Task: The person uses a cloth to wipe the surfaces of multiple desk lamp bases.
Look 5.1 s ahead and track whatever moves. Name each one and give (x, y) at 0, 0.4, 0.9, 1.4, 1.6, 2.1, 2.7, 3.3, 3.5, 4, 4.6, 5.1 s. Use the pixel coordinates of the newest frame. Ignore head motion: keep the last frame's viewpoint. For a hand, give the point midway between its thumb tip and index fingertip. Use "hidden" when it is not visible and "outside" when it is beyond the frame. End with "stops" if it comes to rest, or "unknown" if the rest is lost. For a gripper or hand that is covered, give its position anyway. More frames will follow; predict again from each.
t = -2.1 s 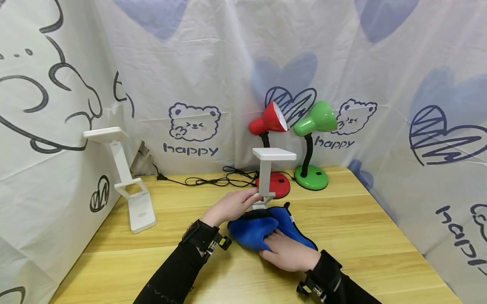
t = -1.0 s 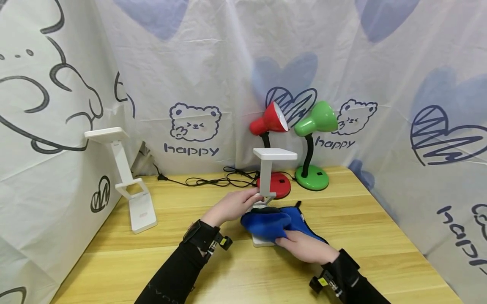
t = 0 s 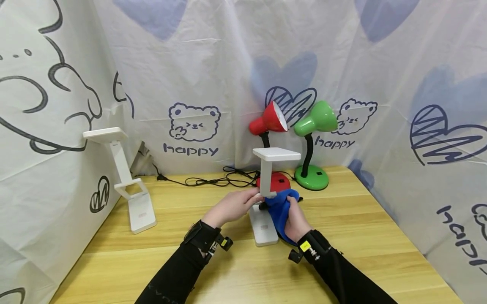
blue cleaning cloth: (281, 213) (284, 222) (288, 230) (282, 216) (285, 225) (308, 225) (283, 218) (277, 217) (279, 216) (282, 215) (279, 218) (286, 234)
right hand: (282, 198) (284, 211) (289, 217) (278, 204) (283, 214) (307, 199) (266, 195) (255, 194) (258, 190) (257, 190) (257, 191) (274, 220)

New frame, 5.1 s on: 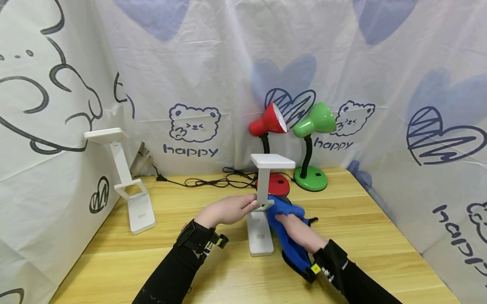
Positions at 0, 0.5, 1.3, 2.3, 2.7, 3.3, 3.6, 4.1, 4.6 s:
blue cleaning cloth: (286, 234) (267, 231) (271, 223) (261, 234) (268, 225) (261, 240) (261, 243) (266, 249) (265, 249)
right hand: (274, 220) (264, 261) (242, 244) (245, 258) (243, 248) (248, 271) (249, 278) (244, 248) (243, 245)

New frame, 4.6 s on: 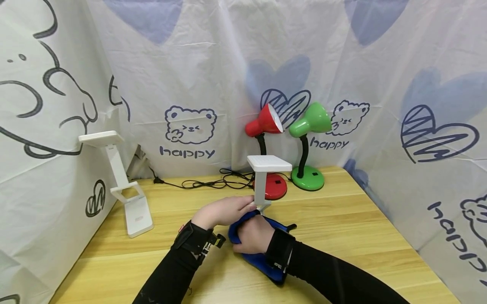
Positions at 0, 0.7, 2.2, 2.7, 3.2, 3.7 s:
blue cleaning cloth: (263, 249) (257, 253) (268, 258) (252, 261) (248, 258) (270, 256)
right hand: (240, 246) (253, 257) (270, 254) (251, 257) (251, 256) (274, 251)

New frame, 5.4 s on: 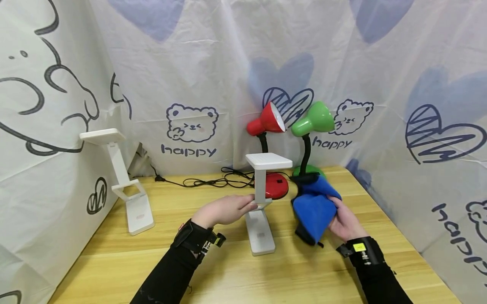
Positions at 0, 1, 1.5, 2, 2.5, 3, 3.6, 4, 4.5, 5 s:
blue cleaning cloth: (314, 209) (319, 213) (321, 215) (321, 216) (324, 213) (332, 210) stops
white folding desk lamp: (260, 193) (235, 163) (235, 157) (228, 157) (232, 155) stops
white folding desk lamp: (121, 176) (121, 176) (121, 176) (121, 176) (121, 176) (121, 176) (121, 176) (124, 175) (143, 174) (190, 175)
left hand: (254, 207) (231, 175) (230, 170) (224, 169) (228, 166) (185, 164) (102, 165) (116, 173) (140, 175) (191, 180)

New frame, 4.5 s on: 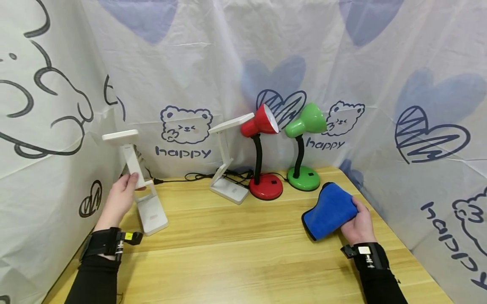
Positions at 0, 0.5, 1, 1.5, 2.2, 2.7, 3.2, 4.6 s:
blue cleaning cloth: (329, 211) (328, 212) (328, 212) (326, 212) (305, 214) (270, 230) (256, 226) (252, 226)
white folding desk lamp: (137, 176) (184, 176) (223, 181) (242, 190) (246, 192) stops
left hand: (134, 177) (186, 181) (221, 188) (240, 195) (246, 205) stops

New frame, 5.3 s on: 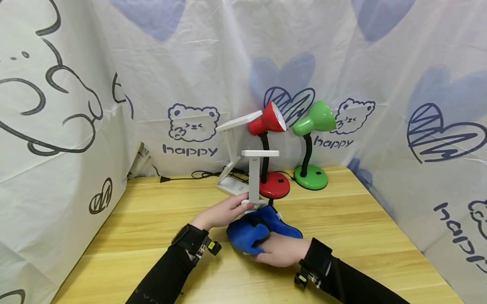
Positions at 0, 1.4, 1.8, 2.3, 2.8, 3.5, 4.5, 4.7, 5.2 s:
blue cleaning cloth: (260, 228) (260, 224) (264, 241) (261, 228) (261, 222) (278, 237) (279, 227) (278, 223) (281, 232)
right hand: (257, 259) (249, 252) (251, 269) (256, 255) (248, 241) (284, 251) (262, 212) (263, 208) (270, 224)

